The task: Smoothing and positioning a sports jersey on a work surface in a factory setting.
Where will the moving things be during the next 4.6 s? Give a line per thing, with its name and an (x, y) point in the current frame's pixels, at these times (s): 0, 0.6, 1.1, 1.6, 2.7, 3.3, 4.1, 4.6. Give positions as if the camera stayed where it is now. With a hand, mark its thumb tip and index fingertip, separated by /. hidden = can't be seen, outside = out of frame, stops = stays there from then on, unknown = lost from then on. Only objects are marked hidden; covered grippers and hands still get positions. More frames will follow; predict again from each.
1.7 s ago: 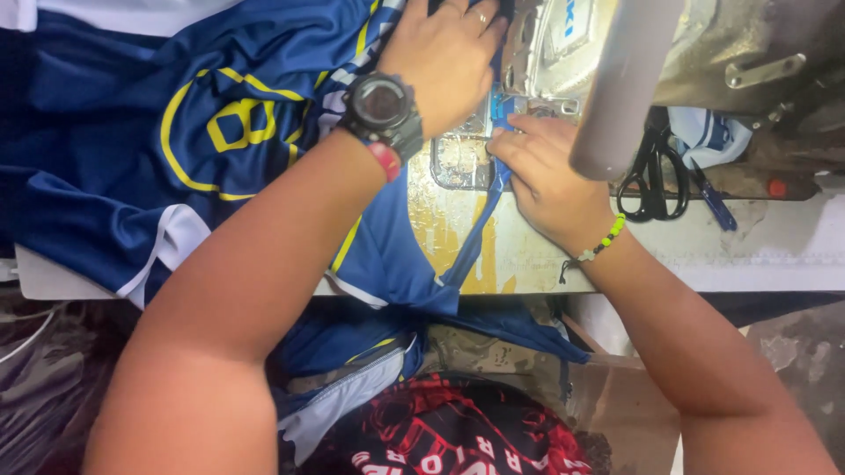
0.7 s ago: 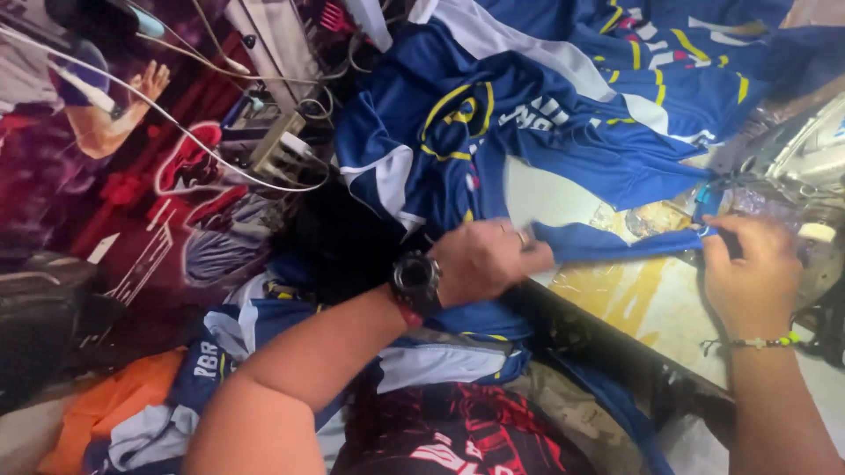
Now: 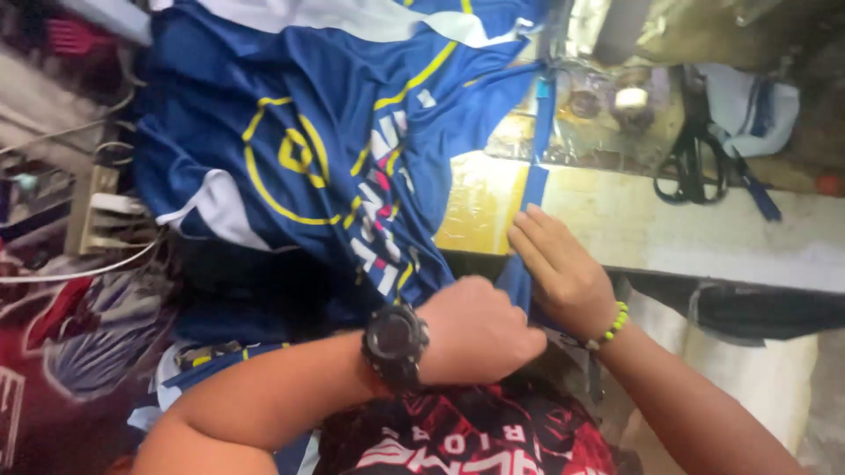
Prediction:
left hand: (519, 344)/(503, 347) (530, 160)/(538, 140) (538, 146)/(544, 125) (533, 136)/(547, 118) (514, 246)/(494, 247) (550, 181)/(524, 165) (515, 206)/(550, 166) (520, 181)/(547, 144)
right hand: (518, 256)/(511, 231) (527, 229)/(509, 209) (518, 201)/(503, 185) (525, 192)/(508, 180) (552, 139)/(530, 125) (574, 217)/(559, 197) (546, 226)/(538, 212) (551, 198)/(539, 193)

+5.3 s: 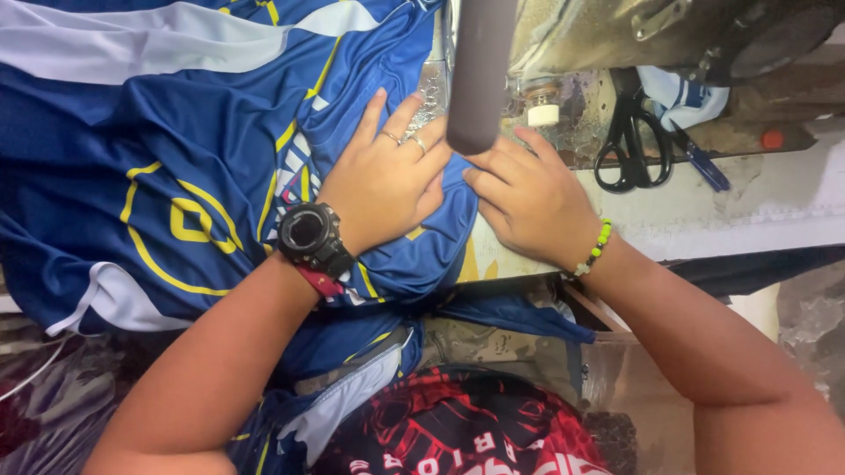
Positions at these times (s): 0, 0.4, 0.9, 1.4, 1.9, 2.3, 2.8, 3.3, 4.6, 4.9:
blue jersey with yellow circled number: (191, 218) (197, 220) (219, 228) (218, 220) (213, 219) (215, 210) (212, 197) (213, 205) (251, 218) (246, 214)
left hand: (439, 173)/(452, 143) (451, 226)/(419, 227) (507, 276)/(480, 256) (452, 191)/(422, 152) (439, 207)/(450, 175) (435, 173)/(445, 140) (431, 122)/(445, 93) (441, 300)/(420, 262) (481, 221)/(483, 148) (467, 245)/(475, 179)
right hand: (477, 185)/(471, 180) (471, 171)/(468, 160) (488, 265)/(462, 254) (491, 275)/(476, 259) (484, 259)/(473, 253) (476, 223)/(469, 218) (468, 170)/(464, 174) (469, 153)/(453, 143) (509, 281)/(495, 265) (510, 287)/(497, 271)

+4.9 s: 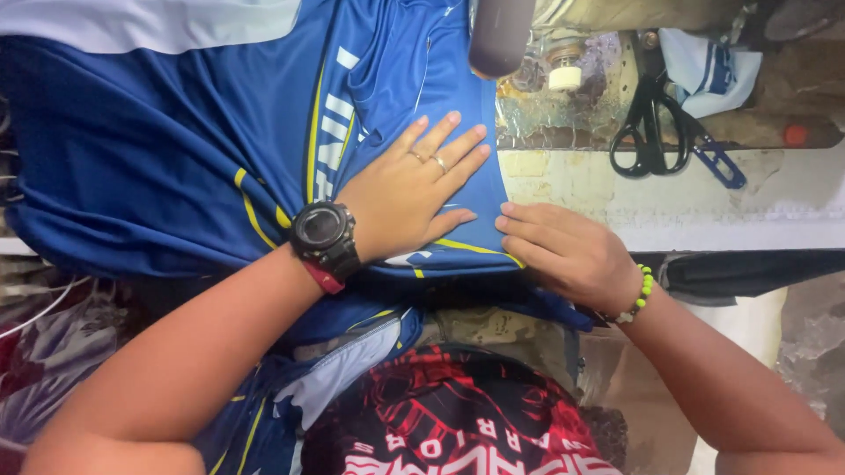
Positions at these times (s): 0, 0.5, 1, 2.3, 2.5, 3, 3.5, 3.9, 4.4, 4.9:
blue jersey with yellow circled number: (257, 165) (253, 144) (235, 115) (270, 154) (278, 159) (279, 168) (278, 170) (267, 159) (250, 129) (228, 100)
blue RBR Finance jersey: (350, 317) (350, 317) (350, 317) (374, 331) (387, 308) (387, 308) (387, 308) (387, 308) (394, 299) (400, 295)
left hand: (475, 217)/(488, 150) (467, 204)/(471, 149) (458, 150)/(465, 95) (534, 412)/(509, 411) (522, 281)/(480, 267) (493, 166)/(494, 109) (481, 205)/(498, 138) (468, 212)/(473, 153) (456, 171)/(466, 116) (448, 113)/(459, 52)
right hand: (515, 258)/(503, 242) (507, 238)/(496, 225) (509, 176)/(486, 174) (490, 181)/(463, 160) (502, 236)/(490, 210) (521, 263)/(493, 233) (534, 228)/(509, 230) (529, 229)/(510, 229) (520, 191)/(497, 190) (486, 143)/(465, 124)

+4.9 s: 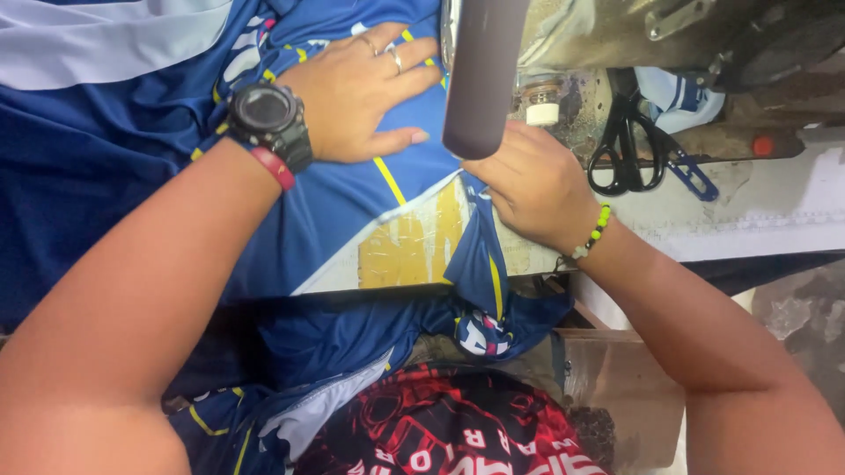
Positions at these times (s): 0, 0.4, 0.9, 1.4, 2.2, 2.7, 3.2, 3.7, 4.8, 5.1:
blue jersey with yellow circled number: (185, 139) (225, 124) (220, 135) (219, 135) (306, 38) stops
blue RBR Finance jersey: (383, 327) (390, 322) (390, 323) (392, 317) (443, 281) (431, 321) (206, 180) (231, 170) (206, 189) (204, 178)
left hand: (423, 138)/(431, 75) (444, 170)/(466, 143) (433, 178)/(456, 157) (414, 136)/(439, 122) (388, 333)/(381, 327) (391, 435)/(376, 398) (296, 114)/(270, 39) (474, 181)/(461, 130) (457, 209)/(460, 146) (453, 192)/(458, 128)
right hand: (463, 175)/(441, 154) (479, 202)/(458, 183) (476, 201)/(458, 192) (470, 171)/(449, 142) (510, 149)/(506, 152) (464, 211)/(477, 204) (464, 290)/(435, 267) (470, 231)/(495, 220) (475, 238)/(467, 224) (478, 218)/(467, 206)

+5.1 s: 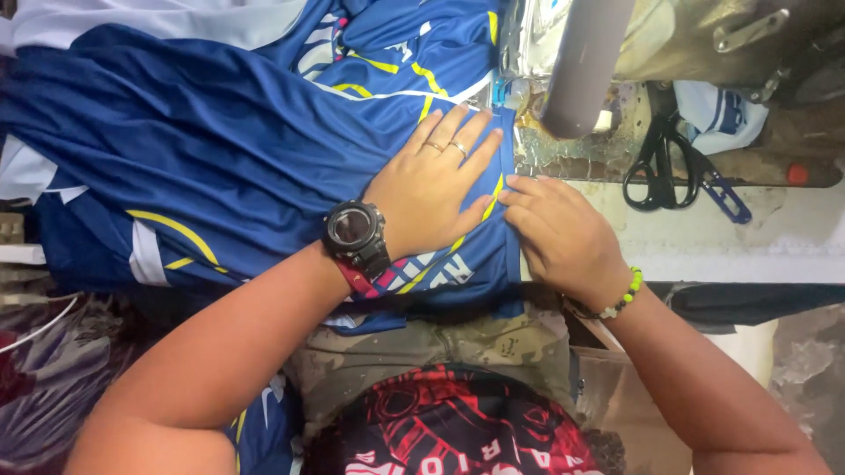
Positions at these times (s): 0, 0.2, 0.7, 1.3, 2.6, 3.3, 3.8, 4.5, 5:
blue RBR Finance jersey: (257, 165) (256, 156) (254, 164) (271, 172) (245, 182) (271, 147) (281, 145) (274, 123) (287, 143)
left hand: (488, 196)/(501, 134) (494, 185)/(503, 121) (491, 176)/(501, 120) (512, 209)/(513, 138) (496, 229)/(492, 147) (483, 192)/(491, 131) (471, 139)/(494, 57) (485, 158)/(447, 71) (513, 315)/(491, 294)
right hand: (512, 221)/(502, 210) (515, 210)/(503, 197) (507, 209)/(500, 194) (538, 286)/(512, 256) (548, 284)/(528, 265) (533, 233)/(522, 227) (507, 190)/(497, 171) (497, 161)/(486, 133) (518, 148)/(495, 138)

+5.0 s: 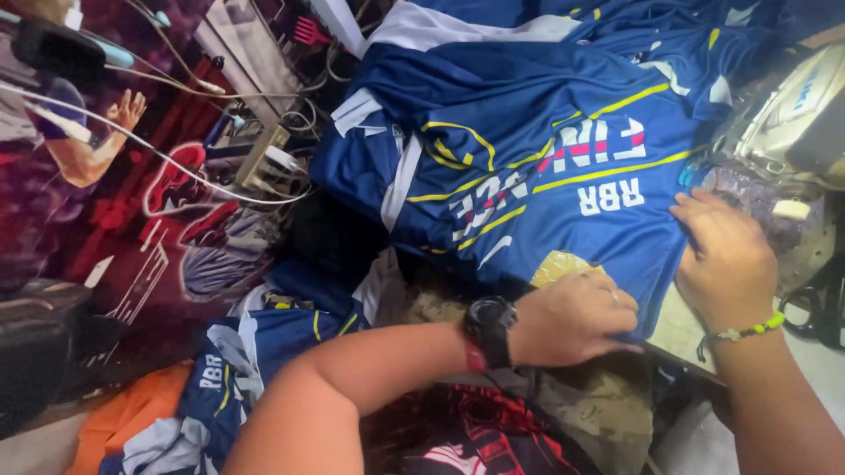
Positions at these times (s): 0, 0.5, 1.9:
left hand: (639, 352)/(622, 328) (603, 462)/(630, 474) (650, 277)/(687, 230)
right hand: (690, 227)/(671, 212) (677, 291)/(654, 258) (680, 327)/(656, 304)

